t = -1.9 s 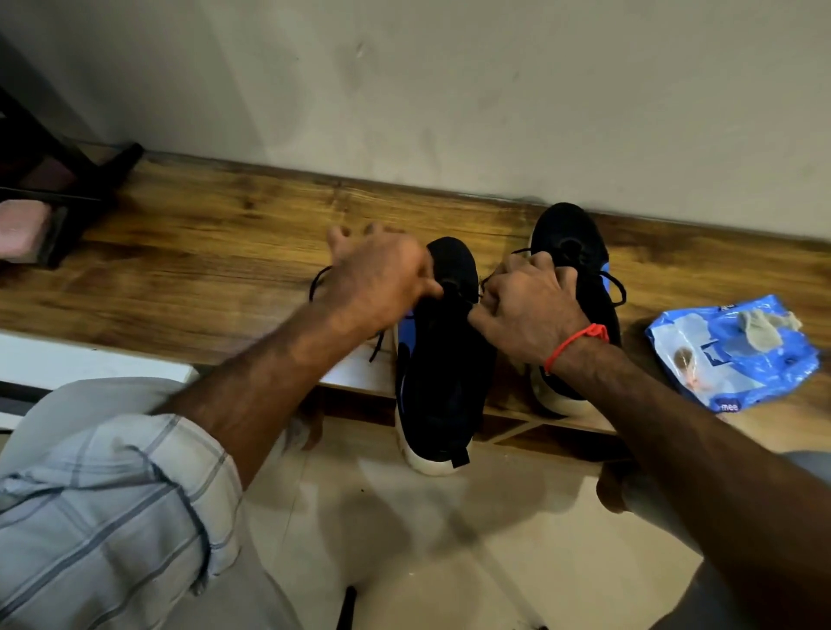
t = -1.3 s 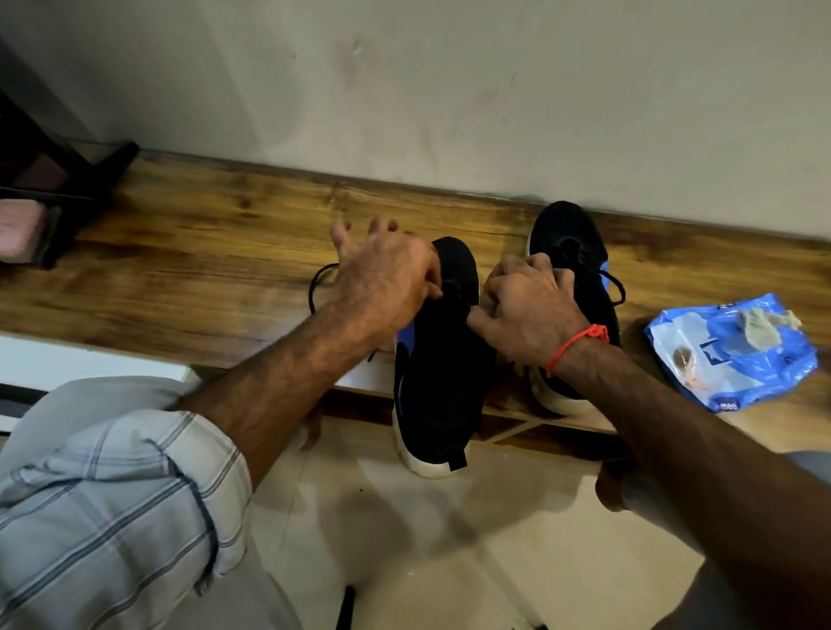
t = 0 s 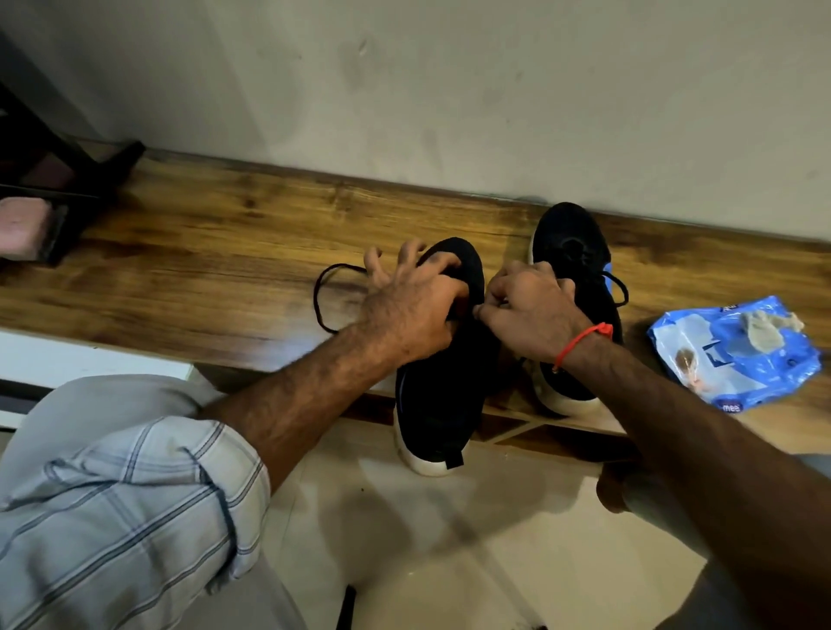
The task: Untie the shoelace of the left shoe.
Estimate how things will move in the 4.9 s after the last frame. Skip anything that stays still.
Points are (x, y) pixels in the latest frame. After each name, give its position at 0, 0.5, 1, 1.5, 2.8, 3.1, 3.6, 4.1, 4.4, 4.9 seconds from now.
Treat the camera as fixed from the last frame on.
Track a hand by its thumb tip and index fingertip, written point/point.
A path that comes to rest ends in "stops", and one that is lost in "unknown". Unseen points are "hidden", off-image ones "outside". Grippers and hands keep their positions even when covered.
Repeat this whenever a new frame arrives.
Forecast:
black shoelace: (462, 301) (444, 291) (387, 291) (454, 301) (472, 291) (450, 292) (454, 285) (481, 281) (456, 286) (443, 291)
left hand: (456, 329)/(465, 305) (442, 283)/(444, 246) (356, 257)/(348, 226) (453, 303)/(439, 299) (427, 309)/(408, 315) (432, 307)/(415, 311) (429, 308)/(408, 316) (428, 309)/(410, 315) (426, 310)/(403, 315) (430, 306)/(409, 310)
right hand: (475, 304)/(488, 323) (474, 304)/(490, 322) (473, 302)/(486, 321) (477, 302)/(492, 323) (492, 265)/(501, 276) (449, 300)/(458, 292) (462, 286)/(469, 262) (489, 261)/(500, 232) (466, 266)/(475, 273) (439, 313)/(445, 296)

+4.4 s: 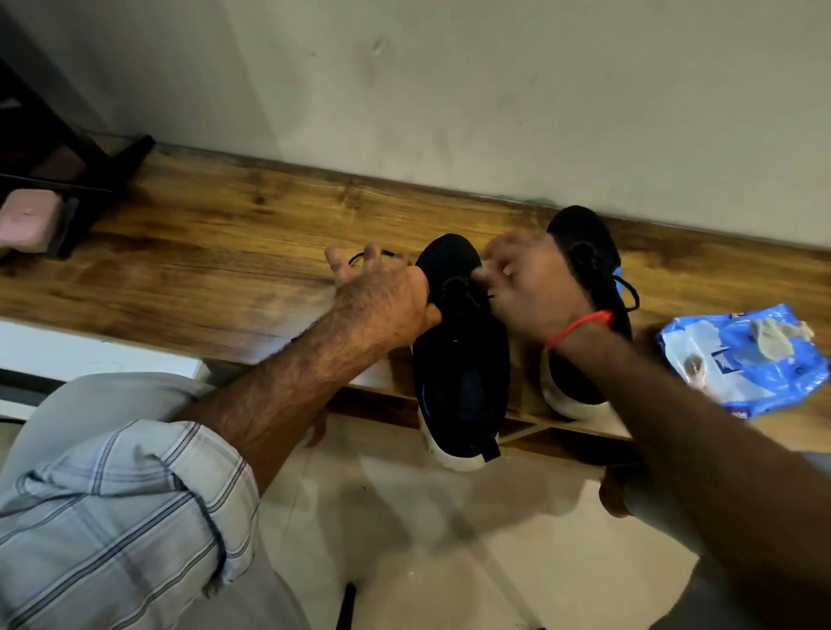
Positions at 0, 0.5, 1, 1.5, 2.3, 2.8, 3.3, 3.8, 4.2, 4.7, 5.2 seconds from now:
black shoelace: (467, 287) (454, 292) (502, 287) (476, 277) (445, 284) (464, 290) (468, 293) (468, 292) (397, 287) (391, 281) (391, 244)
left hand: (436, 311)/(413, 314) (441, 307)/(420, 310) (442, 310)/(416, 318) (438, 302)/(419, 306) (421, 267)/(417, 272) (461, 279)/(448, 274) (463, 306)/(464, 289) (461, 302)/(473, 278) (362, 251)/(368, 202) (353, 268)/(341, 218) (441, 298)/(411, 302)
right hand: (478, 267)/(487, 274) (449, 313)/(456, 297) (524, 233)/(540, 188) (491, 287)/(496, 276) (482, 287)/(495, 299) (489, 290)/(502, 305) (481, 286)/(494, 301) (487, 287)/(501, 304) (488, 287)/(503, 305) (495, 290)/(507, 300) (497, 297)/(485, 283)

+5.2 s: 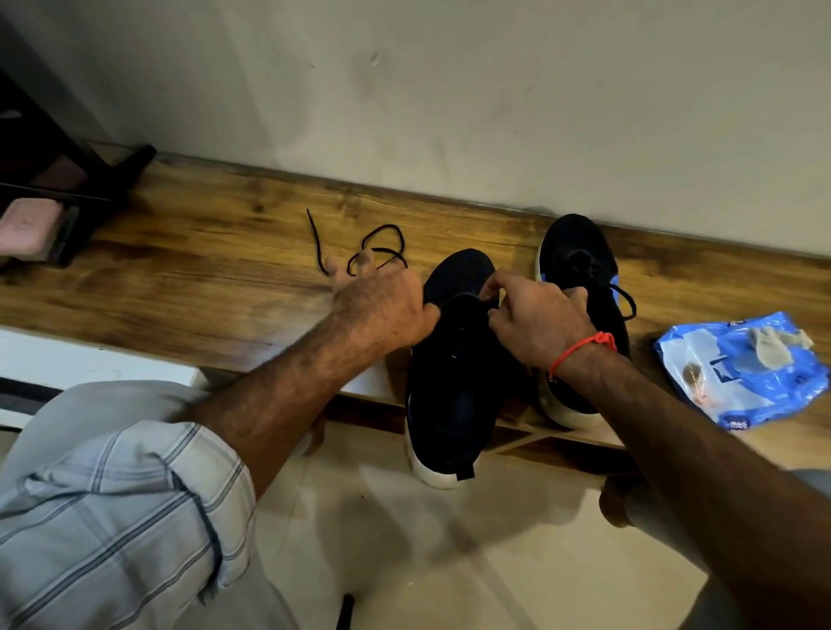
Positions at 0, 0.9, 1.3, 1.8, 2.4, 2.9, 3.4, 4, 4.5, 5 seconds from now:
black shoelace: (387, 253) (443, 295) (447, 298) (491, 295) (485, 292) (458, 300) (496, 285) (461, 297) (486, 303) (445, 301)
left hand: (436, 307)/(407, 311) (438, 310)/(429, 316) (440, 310)/(432, 315) (436, 313)/(424, 330) (437, 316)/(424, 332) (435, 315)/(421, 334) (440, 315)/(428, 335) (433, 317)/(415, 339) (445, 310)/(420, 337) (425, 304)/(406, 298)
right hand: (493, 306)/(481, 292) (457, 318)/(463, 296) (453, 325)/(456, 285) (521, 247)/(528, 265) (503, 247)/(519, 259) (461, 306)/(470, 310) (562, 218)/(560, 218) (458, 303)/(473, 306) (488, 258)/(504, 218) (466, 299)/(467, 289)

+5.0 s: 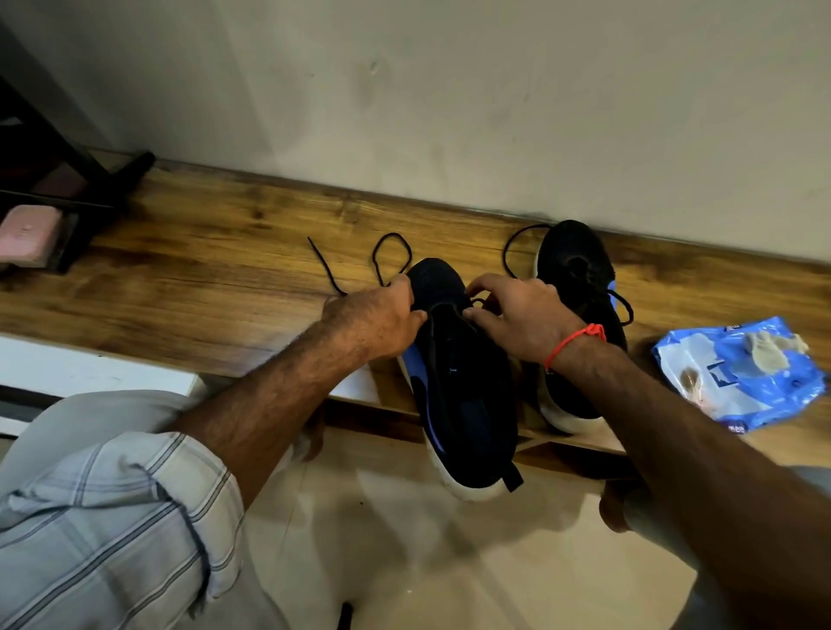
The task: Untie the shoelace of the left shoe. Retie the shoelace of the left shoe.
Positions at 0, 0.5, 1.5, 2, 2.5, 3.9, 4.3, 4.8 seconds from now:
black sneaker with blue side panel: (461, 379) (453, 380) (524, 611) (524, 611) (524, 611) (524, 611) (447, 374) (455, 363)
black shoelace: (444, 307) (447, 306) (618, 70) outside outside (503, 312) (464, 308) (467, 300)

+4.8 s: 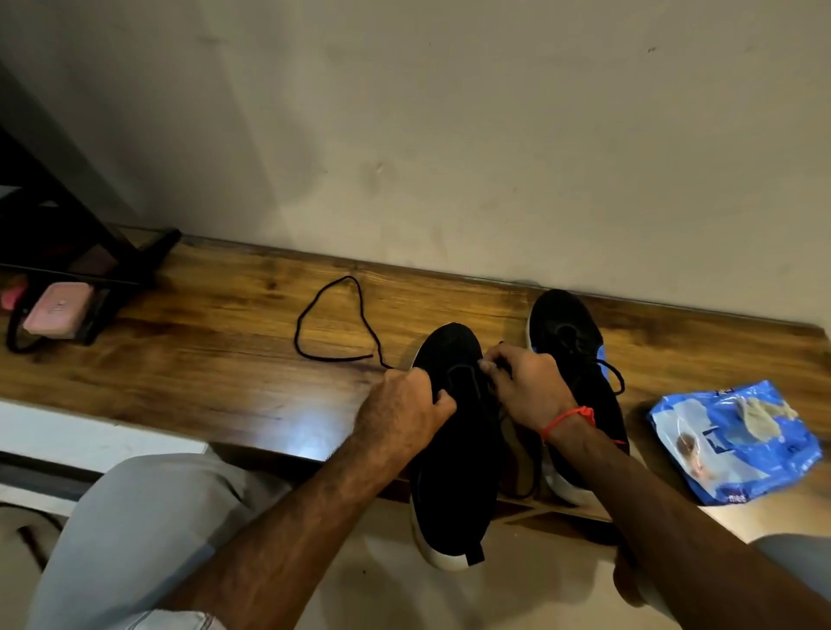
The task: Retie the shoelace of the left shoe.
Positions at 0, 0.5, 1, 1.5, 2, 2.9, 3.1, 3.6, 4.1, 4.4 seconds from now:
black sneaker with blue side panel: (456, 447) (453, 445) (481, 538) (481, 538) (481, 538) (481, 538) (481, 538) (454, 446) stops
black shoelace: (467, 369) (457, 365) (545, 328) (558, 107) outside (545, 291) (424, 322) (444, 369) (438, 378) (439, 381)
left hand: (447, 385)/(423, 398) (438, 372)/(426, 352) (386, 200)/(392, 184) unknown
right hand: (489, 362)/(485, 369) (486, 356)/(480, 355) (541, 210)/(525, 216) unknown

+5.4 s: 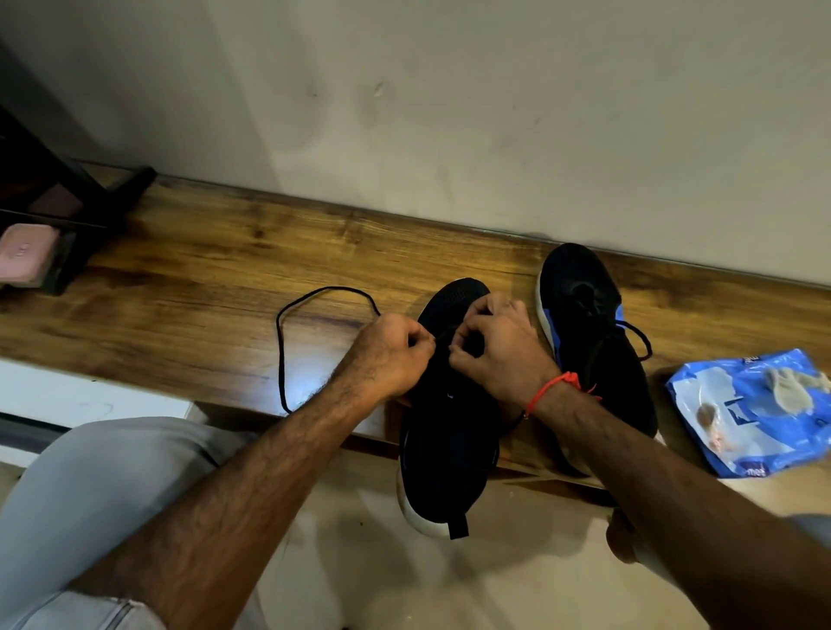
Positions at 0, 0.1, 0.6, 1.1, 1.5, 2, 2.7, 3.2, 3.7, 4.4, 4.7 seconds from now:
black shoelace: (443, 340) (444, 340) (443, 341) (451, 347) (445, 348) (446, 351) (445, 353) (441, 348) (444, 347) (331, 321) (373, 338)
left hand: (431, 333)/(440, 340) (431, 333)/(441, 339) (433, 333)/(441, 340) (450, 344)/(453, 345) (436, 341)/(447, 339) (444, 356)/(450, 342) (440, 356)/(450, 345) (437, 342)/(440, 345) (436, 337)/(433, 346) (385, 286)/(395, 290) (387, 267)/(385, 266)
right hand: (445, 349)/(454, 349) (446, 348)/(456, 350) (444, 355)/(447, 352) (453, 347)/(456, 348) (452, 344)/(451, 346) (451, 347)/(451, 346) (447, 350)/(448, 348) (452, 345)/(447, 345) (452, 343)/(447, 342) (434, 339)/(434, 332) (431, 344)/(433, 334)

